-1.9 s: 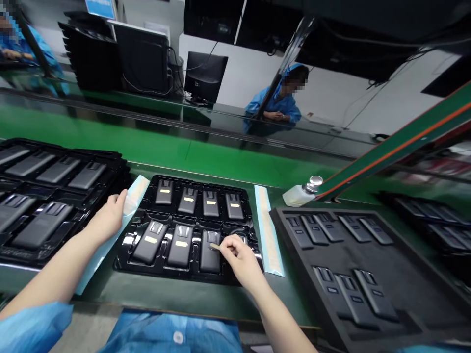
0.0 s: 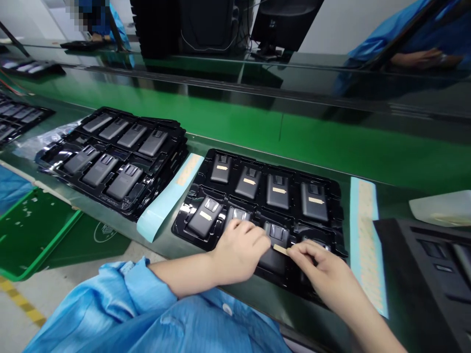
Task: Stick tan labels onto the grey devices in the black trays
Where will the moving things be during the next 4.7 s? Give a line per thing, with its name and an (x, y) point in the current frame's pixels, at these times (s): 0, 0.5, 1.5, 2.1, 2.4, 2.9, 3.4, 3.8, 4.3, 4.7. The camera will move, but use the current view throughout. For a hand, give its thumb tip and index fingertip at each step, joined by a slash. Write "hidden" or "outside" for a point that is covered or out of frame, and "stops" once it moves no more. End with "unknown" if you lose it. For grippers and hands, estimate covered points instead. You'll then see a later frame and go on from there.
right hand: (286, 244)/(291, 262) (277, 240)/(286, 260) (279, 243)/(287, 262) (279, 244)/(287, 261) (279, 244)/(289, 262) (280, 243)/(290, 262) (277, 240)/(290, 262) (277, 241)/(289, 262) (280, 242)/(289, 261) (275, 237)/(288, 261)

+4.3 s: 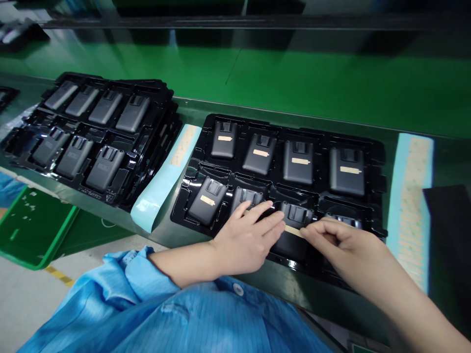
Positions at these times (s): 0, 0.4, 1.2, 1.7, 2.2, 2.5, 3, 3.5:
left hand: (270, 237)/(283, 224) (271, 236)/(285, 226) (275, 239)/(286, 228) (275, 236)/(284, 228) (282, 242)/(295, 228) (283, 243)/(297, 229) (291, 244)/(299, 230) (288, 247)/(299, 231)
right hand: (302, 227)/(311, 246) (297, 224)/(311, 247) (298, 225)/(312, 245) (303, 227)/(325, 245) (358, 246)/(359, 248) (368, 247)/(366, 250) (376, 253)/(371, 257) (379, 256)/(371, 259)

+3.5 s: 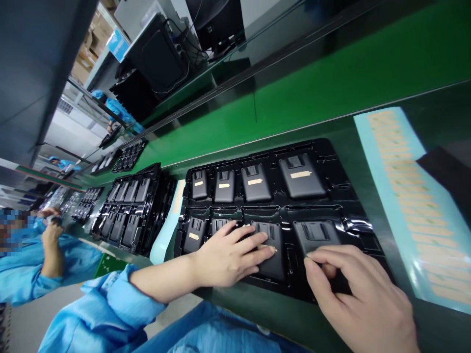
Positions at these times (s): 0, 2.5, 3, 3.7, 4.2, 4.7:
light blue label backing sheet: (169, 222) (176, 219) (168, 218) (203, 227) (200, 247) (197, 248)
left hand: (260, 268)/(272, 250) (179, 227)/(166, 213) (170, 222)/(158, 204) (202, 256)/(192, 218) (189, 248)/(200, 234) (184, 255)/(198, 240)

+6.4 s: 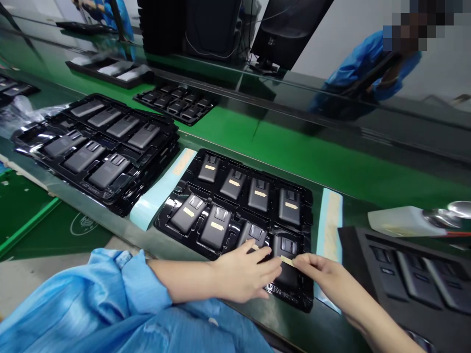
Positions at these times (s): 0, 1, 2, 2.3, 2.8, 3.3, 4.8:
right hand: (292, 257)/(298, 271) (292, 257)/(297, 271) (290, 258)/(295, 271) (289, 258)/(295, 271) (290, 257)/(296, 270) (290, 257)/(293, 269) (344, 261)/(340, 266)

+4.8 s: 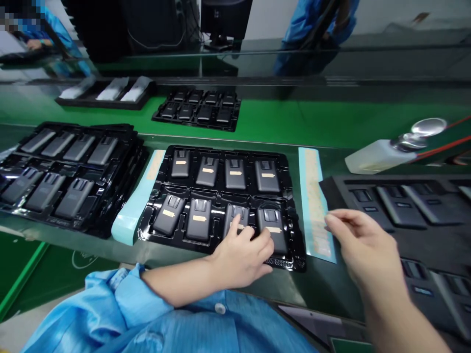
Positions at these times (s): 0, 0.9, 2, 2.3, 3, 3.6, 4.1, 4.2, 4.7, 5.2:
left hand: (271, 269)/(270, 240) (289, 268)/(276, 229) (284, 264)/(281, 223) (239, 215)/(234, 186) (269, 199)/(267, 172) unknown
right hand: (318, 214)/(320, 220) (310, 244)/(295, 232) (299, 245)/(288, 233) (315, 194)/(305, 184) (278, 174)/(276, 175) (274, 173)/(272, 178) (274, 174)/(273, 179) (275, 175)/(273, 179) (274, 175)/(272, 179) (276, 172)/(275, 175)

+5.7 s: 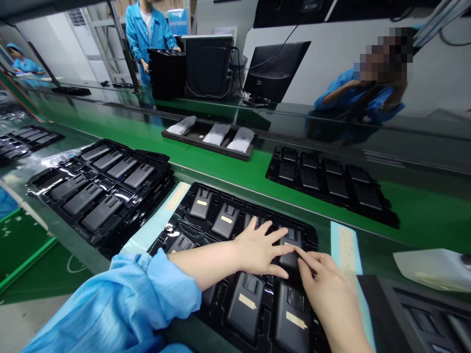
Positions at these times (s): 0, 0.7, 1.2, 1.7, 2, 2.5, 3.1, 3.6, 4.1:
left hand: (290, 278)/(294, 247) (290, 279)/(294, 247) (290, 279)/(294, 245) (294, 248)/(288, 242) (299, 246)/(290, 243) (303, 255)/(291, 240) (298, 242)/(296, 242) (312, 260)/(309, 258) (311, 258)/(308, 256)

